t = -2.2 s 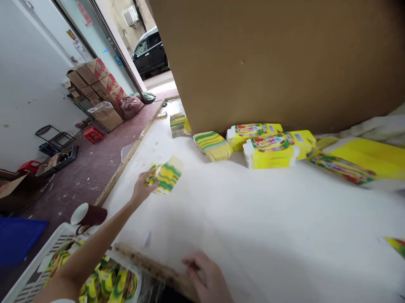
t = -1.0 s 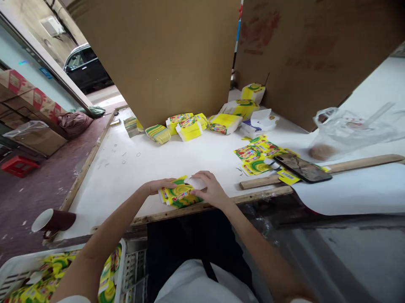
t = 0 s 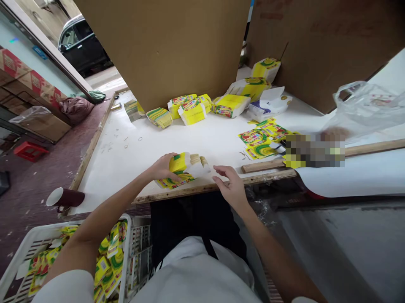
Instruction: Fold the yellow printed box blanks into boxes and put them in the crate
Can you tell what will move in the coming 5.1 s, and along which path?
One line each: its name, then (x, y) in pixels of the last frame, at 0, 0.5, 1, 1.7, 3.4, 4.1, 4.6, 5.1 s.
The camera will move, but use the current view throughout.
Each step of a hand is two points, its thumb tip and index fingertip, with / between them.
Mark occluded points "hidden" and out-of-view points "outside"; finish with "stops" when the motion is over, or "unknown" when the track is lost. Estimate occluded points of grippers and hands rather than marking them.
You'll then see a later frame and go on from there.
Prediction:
stack of yellow printed box blanks: (182, 169) (184, 161) (183, 161) (185, 161) (176, 174) (152, 202) (156, 194) (146, 162)
left hand: (181, 180)/(178, 156) (186, 175)/(171, 153) (184, 174)/(170, 153) (184, 175)/(172, 154) (162, 175)/(174, 170) (164, 184)/(179, 195) (162, 180)/(179, 183) (147, 160)/(147, 154)
right hand: (214, 176)/(213, 168) (190, 166)/(190, 168) (191, 168)/(190, 167) (202, 162)/(204, 170) (198, 161)/(185, 158) (180, 185)/(175, 171) (233, 156)/(226, 163) (197, 220)/(204, 221)

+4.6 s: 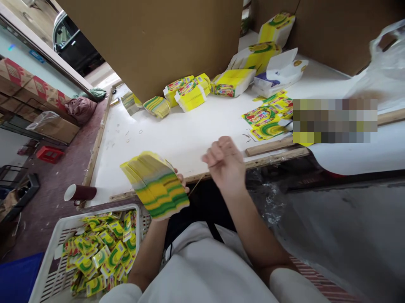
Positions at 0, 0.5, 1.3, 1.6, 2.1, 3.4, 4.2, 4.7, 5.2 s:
stack of yellow printed box blanks: (156, 185) (144, 154) (170, 156) (170, 156) (170, 156) (170, 159) stops
left hand: (161, 171)/(179, 172) (144, 153)/(144, 146) (169, 170)/(161, 150) (170, 170)/(161, 150) (171, 170)/(161, 149) (168, 173)/(161, 151) (170, 163)/(161, 150) stops
right hand: (226, 139)/(220, 148) (199, 207)/(205, 208) (209, 179)/(206, 182) (185, 159)/(177, 156) (182, 159)/(182, 160) (182, 165)/(178, 161) (182, 163)/(180, 159) (183, 162)/(183, 164) (175, 161)/(177, 166)

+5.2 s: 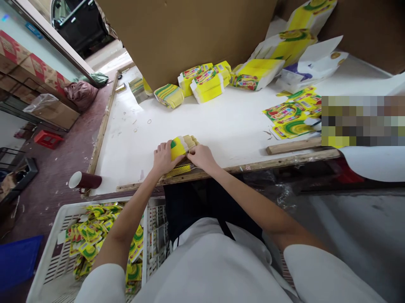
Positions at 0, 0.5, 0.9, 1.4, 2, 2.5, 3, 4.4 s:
right hand: (188, 153)/(190, 159) (198, 154)/(193, 156) (196, 151)/(190, 147) (192, 147)/(192, 147) (181, 154)/(185, 157) (199, 164)/(194, 165) (195, 149)/(194, 152) (197, 161)/(195, 162)

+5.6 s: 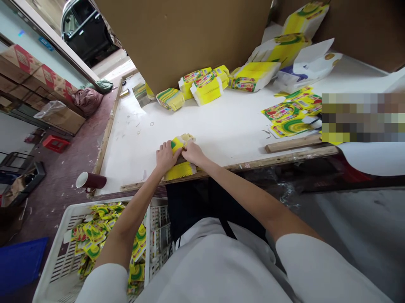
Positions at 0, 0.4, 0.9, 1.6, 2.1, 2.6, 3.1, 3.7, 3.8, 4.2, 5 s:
right hand: (183, 150)/(184, 153) (196, 147)/(191, 150) (196, 143)/(193, 145) (187, 142)/(188, 147) (187, 144)/(192, 140) (196, 158)/(197, 158) (193, 144)/(190, 146) (190, 146)/(189, 146) (188, 144)/(188, 146) (184, 145)/(184, 150) (196, 153)/(192, 156)

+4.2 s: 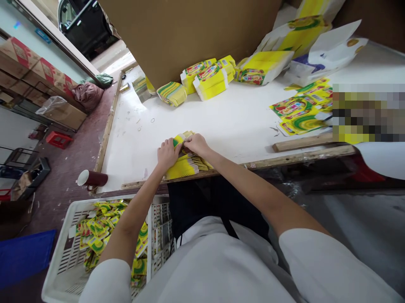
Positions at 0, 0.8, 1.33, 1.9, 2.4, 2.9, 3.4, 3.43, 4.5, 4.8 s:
right hand: (185, 143)/(185, 148) (197, 151)/(194, 154) (194, 138)/(193, 140) (194, 139)/(192, 139) (184, 141)/(185, 142) (196, 142)/(190, 142) (193, 137)/(190, 137) (193, 138)/(190, 138) (196, 152)/(194, 152) (193, 134)/(190, 135)

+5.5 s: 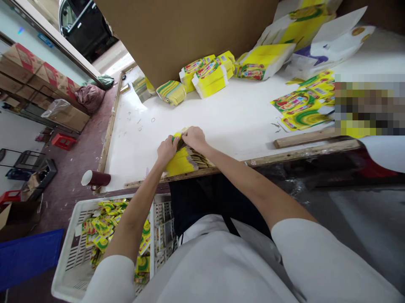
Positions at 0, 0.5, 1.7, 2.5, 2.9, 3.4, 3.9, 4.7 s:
right hand: (185, 135)/(185, 136) (193, 138)/(188, 139) (182, 139)/(183, 141) (195, 141)/(192, 143) (193, 135)/(191, 136) (186, 133)/(188, 131) (179, 139)/(182, 140) (191, 132)/(188, 131)

